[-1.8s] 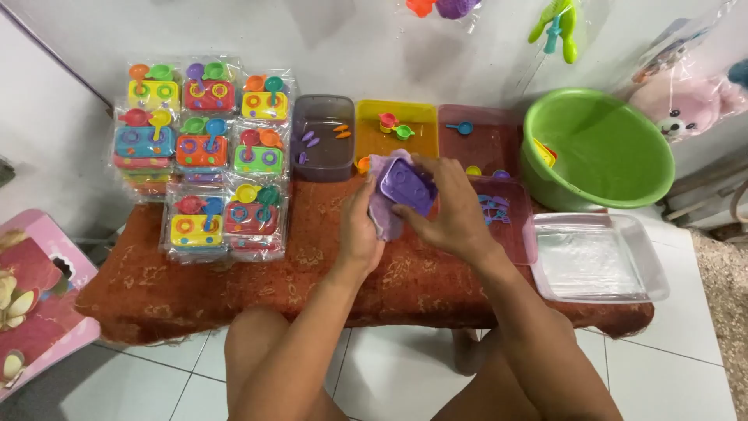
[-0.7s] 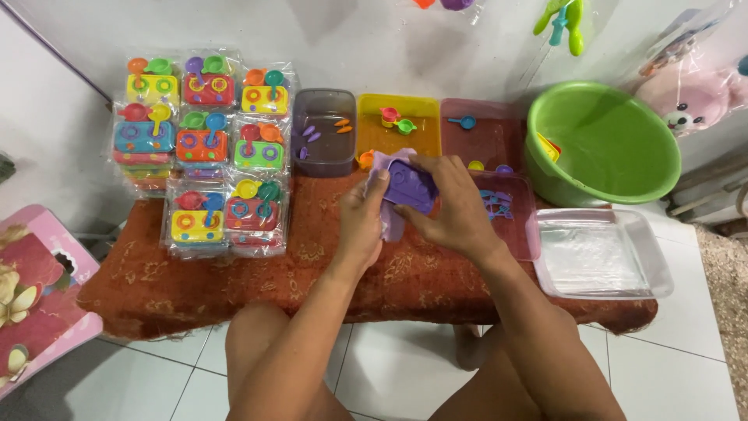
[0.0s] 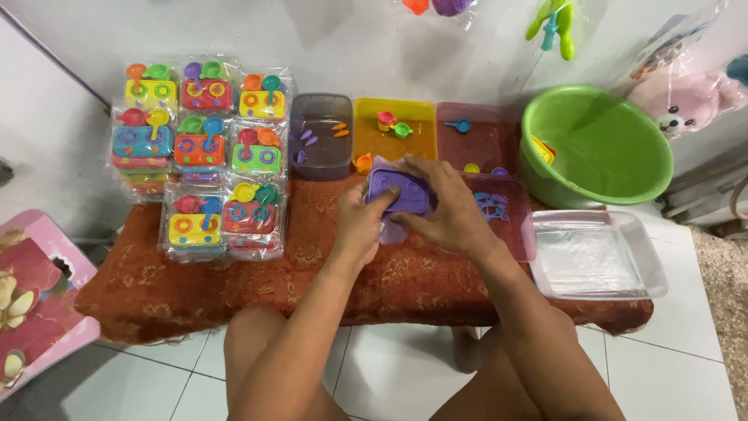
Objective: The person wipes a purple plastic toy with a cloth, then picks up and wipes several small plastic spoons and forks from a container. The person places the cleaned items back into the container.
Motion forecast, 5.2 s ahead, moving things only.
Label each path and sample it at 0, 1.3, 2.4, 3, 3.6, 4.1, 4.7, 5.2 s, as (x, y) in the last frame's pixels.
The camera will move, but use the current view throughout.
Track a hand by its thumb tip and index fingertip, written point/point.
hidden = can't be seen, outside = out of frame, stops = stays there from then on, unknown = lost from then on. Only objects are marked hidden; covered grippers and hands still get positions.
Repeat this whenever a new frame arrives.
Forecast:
purple plastic toy stove: (399, 192) (400, 190) (377, 187) (400, 188) (413, 181) (394, 189) (384, 193) (376, 188)
lilac and white cloth: (392, 226) (412, 163) (392, 170) (414, 168) (419, 162) (410, 177) (386, 168) (373, 167)
left hand: (397, 187)/(390, 184) (401, 182)/(389, 159) (367, 171)/(374, 160) (407, 194)/(394, 157) (417, 201)/(403, 157) (376, 177)/(385, 166) (356, 166)/(371, 163) (356, 169)/(364, 158)
right hand: (391, 221)/(404, 160) (417, 178)/(404, 205) (397, 204)/(380, 204) (419, 181)/(406, 205) (426, 174)/(413, 196) (425, 176)/(403, 177) (415, 184)/(392, 164) (401, 199)/(378, 178)

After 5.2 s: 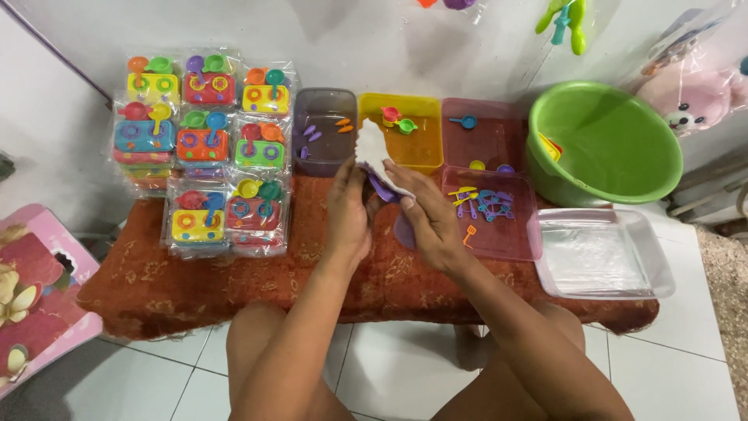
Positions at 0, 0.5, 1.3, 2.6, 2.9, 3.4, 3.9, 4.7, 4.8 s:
purple plastic toy stove: (380, 185) (351, 171) (380, 202) (393, 186) (392, 184) (361, 179) (362, 175) (381, 193) (372, 192)
lilac and white cloth: (378, 164) (370, 169) (375, 171) (394, 162) (401, 170) (375, 178) (379, 172) (383, 164) (377, 170)
left hand: (360, 165)/(367, 154) (357, 172)/(338, 161) (370, 169)/(387, 175) (403, 189)/(405, 180) (398, 185)/(395, 170) (347, 170)/(349, 158) (367, 169)/(363, 162) (379, 183)/(385, 183) (368, 180)/(372, 174)
right hand: (406, 197)/(382, 175) (395, 204)/(380, 174) (388, 207)/(369, 181) (420, 185)/(401, 161) (416, 180)/(401, 152) (389, 200)/(376, 169) (391, 200)/(381, 172) (400, 188)/(390, 163) (393, 195)/(384, 173)

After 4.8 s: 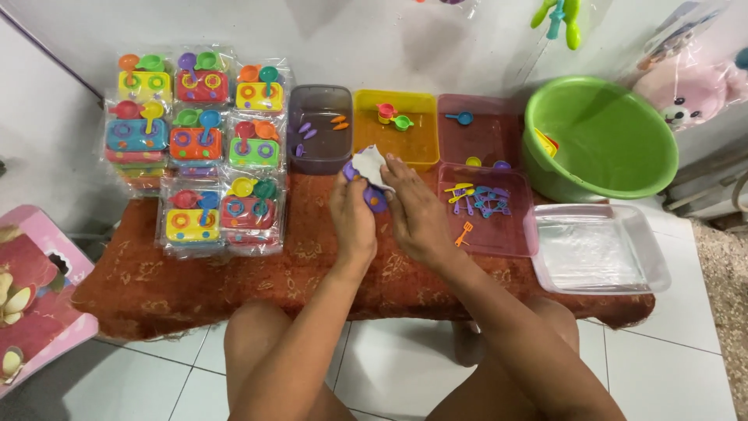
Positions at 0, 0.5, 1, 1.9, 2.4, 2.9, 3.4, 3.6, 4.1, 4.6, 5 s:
purple plastic toy stove: (367, 189) (335, 168) (371, 189) (356, 173) (373, 176) (379, 171) (378, 172) (379, 176) (386, 175) (381, 183) (375, 182)
lilac and white cloth: (372, 167) (359, 172) (374, 179) (375, 167) (383, 161) (408, 182) (416, 184) (423, 180) (455, 169) (400, 158) (420, 189)
left hand: (363, 178)/(367, 171) (325, 165)/(329, 161) (352, 176)/(358, 162) (364, 171)/(347, 149) (382, 180)/(364, 154) (375, 174)/(372, 155) (369, 149)/(389, 143) (371, 147)/(377, 144) (351, 155)/(390, 151) (361, 164)/(391, 166) (346, 167)/(382, 163)
right hand: (388, 192)/(378, 170) (375, 205)/(361, 188) (387, 193)/(376, 184) (390, 196)/(381, 172) (400, 181)/(388, 155) (433, 158)/(421, 163) (454, 148)/(440, 150) (458, 151)/(443, 166) (490, 134)/(476, 151) (399, 188)/(390, 173) (444, 167)/(440, 178)

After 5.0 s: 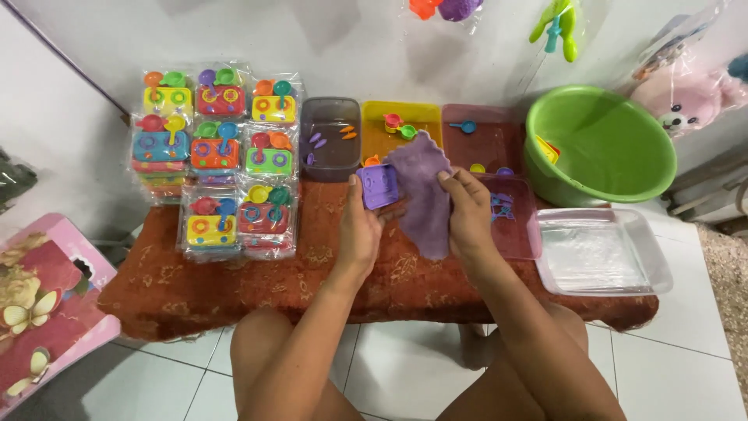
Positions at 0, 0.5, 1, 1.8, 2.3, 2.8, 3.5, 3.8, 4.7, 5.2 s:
purple plastic toy stove: (379, 186) (372, 200) (370, 201) (376, 198) (369, 195) (365, 197) (376, 205) (385, 219) stops
lilac and white cloth: (422, 193) (385, 219) (386, 237) (389, 232) (385, 234) (383, 242) (401, 250) (398, 202) (404, 253) (404, 247)
left hand: (351, 172)/(386, 169) (347, 193)/(371, 183) (345, 200)/(371, 172) (357, 191)/(367, 162) (354, 193)/(367, 175) (355, 199)/(354, 162) (363, 196)/(369, 180) (376, 204)/(385, 194) (367, 205)/(380, 203) (376, 208)/(389, 195)
right hand: (445, 172)/(441, 182) (382, 251)/(370, 224) (393, 239)/(379, 221) (378, 235)/(375, 228) (383, 230)/(374, 223) (382, 235)/(376, 230) (395, 211)/(393, 207) (387, 219)/(387, 213) (403, 212)/(400, 207) (407, 207)/(405, 200)

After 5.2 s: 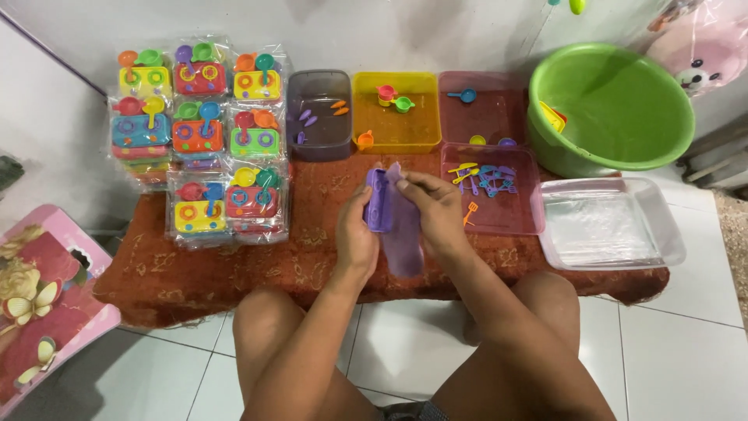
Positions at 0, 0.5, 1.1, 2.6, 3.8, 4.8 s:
purple plastic toy stove: (378, 200) (383, 204) (381, 201) (368, 191) (357, 189) (378, 189)
lilac and white cloth: (401, 226) (396, 232) (401, 206) (380, 197) (370, 233) (387, 257)
left hand: (368, 187)/(382, 172) (381, 184)/(393, 179) (378, 183)/(390, 178) (358, 169)/(375, 175) (343, 176)/(357, 158) (369, 186)/(377, 150)
right hand: (402, 184)/(400, 177) (391, 192)/(383, 181) (392, 190)/(383, 178) (381, 210)/(373, 202) (368, 234)/(361, 227) (379, 222)/(378, 217)

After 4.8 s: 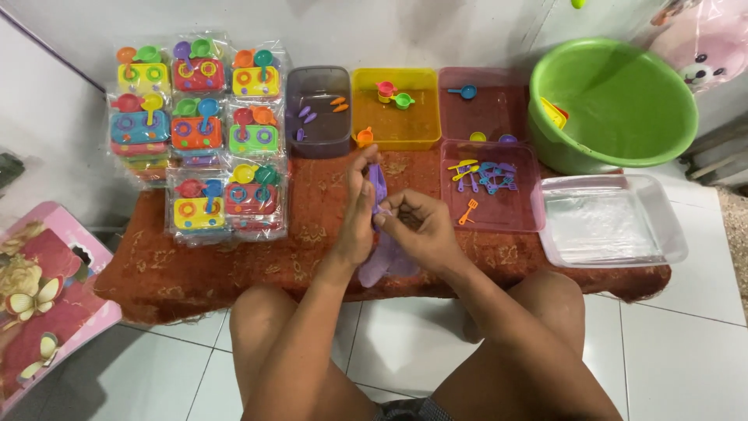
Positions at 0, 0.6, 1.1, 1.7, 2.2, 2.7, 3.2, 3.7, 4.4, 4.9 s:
purple plastic toy stove: (376, 187) (378, 188) (376, 190) (380, 191) (372, 193) (373, 195) (370, 199) (380, 204) (392, 207) (391, 203)
lilac and white cloth: (386, 255) (378, 245) (389, 246) (394, 247) (375, 223) (379, 222) (396, 199) (392, 222) (421, 165) (426, 159)
left hand: (367, 183)/(375, 148) (350, 172)/(384, 153) (357, 180)/(380, 150) (365, 183)/(391, 157) (346, 175)/(377, 156) (350, 176)/(383, 158) (342, 177)/(379, 160) (369, 188)/(396, 170) (384, 183)/(397, 168) (383, 186)/(400, 175)
right hand: (377, 220)/(377, 215) (374, 214)/(367, 208) (385, 209)/(382, 206) (387, 205)/(380, 198) (381, 217)/(370, 216) (383, 208)/(373, 206) (389, 196)/(387, 194) (398, 199)/(401, 183) (408, 190)/(401, 181) (399, 200)/(396, 187)

